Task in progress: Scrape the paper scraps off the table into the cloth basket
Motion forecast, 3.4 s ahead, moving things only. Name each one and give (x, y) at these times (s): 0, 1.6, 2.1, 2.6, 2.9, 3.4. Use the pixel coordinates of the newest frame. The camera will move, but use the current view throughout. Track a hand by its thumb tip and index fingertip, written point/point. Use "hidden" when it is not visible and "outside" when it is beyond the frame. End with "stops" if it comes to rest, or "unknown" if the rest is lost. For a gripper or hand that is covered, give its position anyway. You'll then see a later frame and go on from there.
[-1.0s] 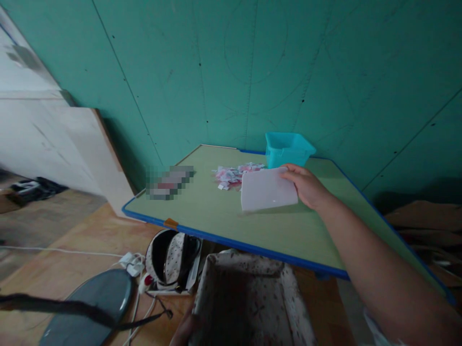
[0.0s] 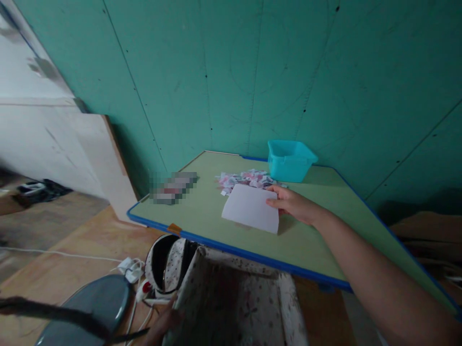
white paper sheet: (251, 208) (247, 216) (242, 222) (240, 225) (239, 225) (242, 213)
left hand: (185, 305)/(180, 307) (185, 293)/(187, 294) (185, 306)/(180, 294) (184, 288)/(193, 285) (190, 301)/(194, 282) unknown
right hand: (266, 201)/(265, 195) (261, 210)/(261, 204) (256, 215)/(256, 210) (254, 218)/(253, 214) (254, 219)/(253, 214) (259, 207)/(258, 202)

